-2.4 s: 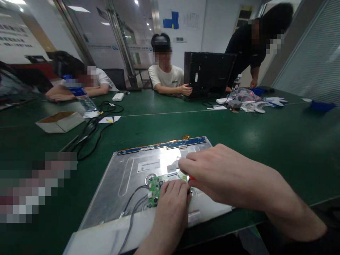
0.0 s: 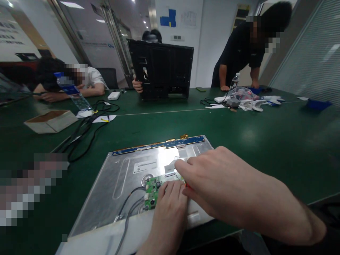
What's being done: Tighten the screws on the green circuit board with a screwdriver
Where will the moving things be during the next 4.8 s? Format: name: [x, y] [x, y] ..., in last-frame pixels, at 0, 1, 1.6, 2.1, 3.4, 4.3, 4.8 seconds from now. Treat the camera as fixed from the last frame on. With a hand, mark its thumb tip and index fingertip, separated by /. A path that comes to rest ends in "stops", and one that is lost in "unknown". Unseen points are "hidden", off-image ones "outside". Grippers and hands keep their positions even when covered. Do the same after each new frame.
orange and black screwdriver: [187, 186] [206, 194] [196, 183] [190, 182] [209, 186] [254, 155] [266, 157]
silver metal-backed display panel: [150, 190] [150, 190] [150, 190] [150, 190] [160, 190] [229, 165] [242, 166]
green circuit board with grey cables: [163, 187] [164, 187] [164, 188] [164, 188] [166, 190] [240, 166] [254, 167]
left hand: [183, 196]/[190, 193] [184, 194]/[188, 194] [183, 194]/[189, 194] [181, 193]/[187, 191] [89, 216]/[92, 201] [194, 192]/[189, 171] [208, 186]/[202, 168]
right hand: [189, 188]/[187, 185] [201, 194]/[208, 194] [195, 186]/[200, 188] [189, 184]/[194, 185] [200, 185]/[201, 184] [246, 153]/[246, 156] [261, 155]/[258, 157]

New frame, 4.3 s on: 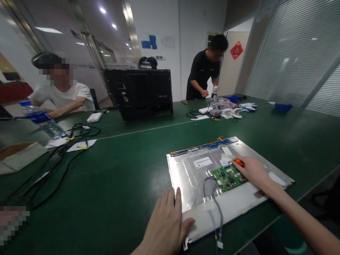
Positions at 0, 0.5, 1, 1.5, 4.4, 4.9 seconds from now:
orange and black screwdriver: [240, 163] [251, 163] [250, 144] [238, 152] hidden [261, 155]
silver metal-backed display panel: [219, 178] [231, 177] [235, 169] [243, 159] hidden [277, 143]
green circuit board with grey cables: [229, 177] [241, 176] [244, 167] hidden hidden [285, 143]
left hand: [188, 217]/[181, 192] [201, 207]/[193, 186] [214, 198]/[201, 178] [231, 183]/[214, 167] unknown
right hand: [233, 162]/[234, 164] [247, 162]/[244, 164] [245, 144]/[246, 147] [234, 152]/[236, 154] unknown

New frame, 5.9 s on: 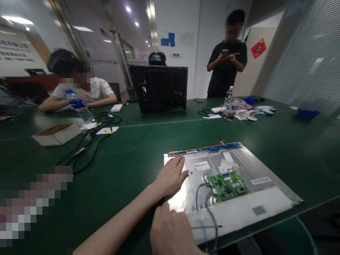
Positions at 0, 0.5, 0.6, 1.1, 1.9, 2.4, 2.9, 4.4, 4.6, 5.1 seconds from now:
orange and black screwdriver: [191, 228] [165, 250] [192, 201] [202, 171] [199, 177] [204, 168] [200, 175] [163, 171] [163, 170] [177, 163]
silver metal-backed display panel: [221, 185] [182, 192] [171, 195] [168, 198] stops
green circuit board with grey cables: [227, 186] [189, 193] [178, 198] [175, 198] stops
left hand: [188, 171]/[185, 159] [150, 179]/[151, 165] [143, 180]/[145, 167] [147, 169]/[149, 170] [146, 185]/[148, 188] [145, 176]/[150, 180] [149, 176]/[152, 177] [150, 203]/[152, 204] [148, 202]/[149, 205] [150, 175]/[149, 178]
right hand: [159, 228]/[156, 223] [154, 248]/[160, 235] [184, 200]/[186, 195] [196, 190]/[198, 173] [197, 180]/[195, 184] [203, 173]/[198, 174] [198, 178]/[196, 181] [163, 174]/[157, 173] [162, 174]/[157, 174] [175, 167]/[170, 166]

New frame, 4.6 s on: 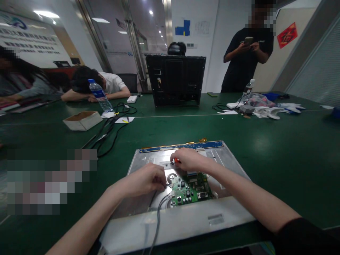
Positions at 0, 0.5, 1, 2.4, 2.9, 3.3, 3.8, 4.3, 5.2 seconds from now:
orange and black screwdriver: [177, 161] [192, 155] [214, 180] [214, 174] [218, 178] [220, 178] [218, 174] [213, 156] [211, 152]
green circuit board with grey cables: [191, 190] [191, 190] [191, 189] [188, 170] [189, 179] [190, 188] stops
left hand: [164, 190]/[165, 192] [165, 164]/[164, 167] [166, 181]/[169, 177] [169, 176]/[170, 181] [171, 180]/[175, 179] [169, 187]/[175, 178] [161, 168]/[163, 166] [163, 166]/[165, 168] [172, 178]/[174, 180]
right hand: [177, 164]/[172, 164] [190, 159]/[184, 157] [213, 185]/[197, 173] [206, 171]/[204, 176] [209, 180]/[199, 174] [209, 190]/[200, 171] [210, 188]/[199, 168] [212, 137]/[201, 146] [214, 136]/[208, 146]

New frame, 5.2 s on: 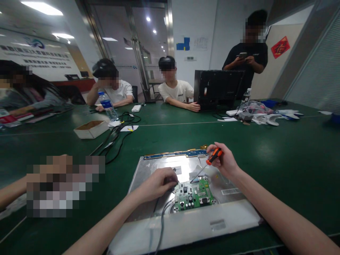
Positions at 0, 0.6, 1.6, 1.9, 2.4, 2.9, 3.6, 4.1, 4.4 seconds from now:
orange and black screwdriver: [212, 158] [203, 149] [173, 156] stops
right hand: [214, 142]/[209, 152] [200, 146]/[199, 149] [167, 162]/[167, 152] [167, 163]/[167, 153] [167, 163]/[166, 154] [169, 162]/[169, 152] [169, 164]/[167, 154] [171, 162]/[165, 153] [168, 166]/[170, 157]

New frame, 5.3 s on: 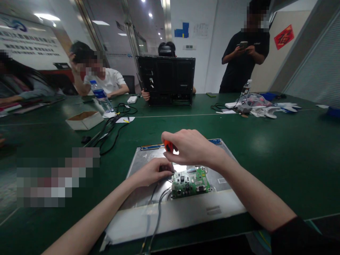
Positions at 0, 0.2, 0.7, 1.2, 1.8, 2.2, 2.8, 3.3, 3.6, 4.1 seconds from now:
orange and black screwdriver: [169, 147] [172, 148] [173, 149] [172, 148] [171, 154] [174, 150] stops
right hand: [166, 154]/[166, 146] [166, 152]/[170, 148] [164, 156]/[172, 151] [166, 155]/[169, 148] [173, 156]/[165, 154] [170, 155]/[172, 149] [170, 154]/[169, 149] [171, 153]/[167, 147] [169, 155]/[170, 148] [167, 158]/[169, 149]

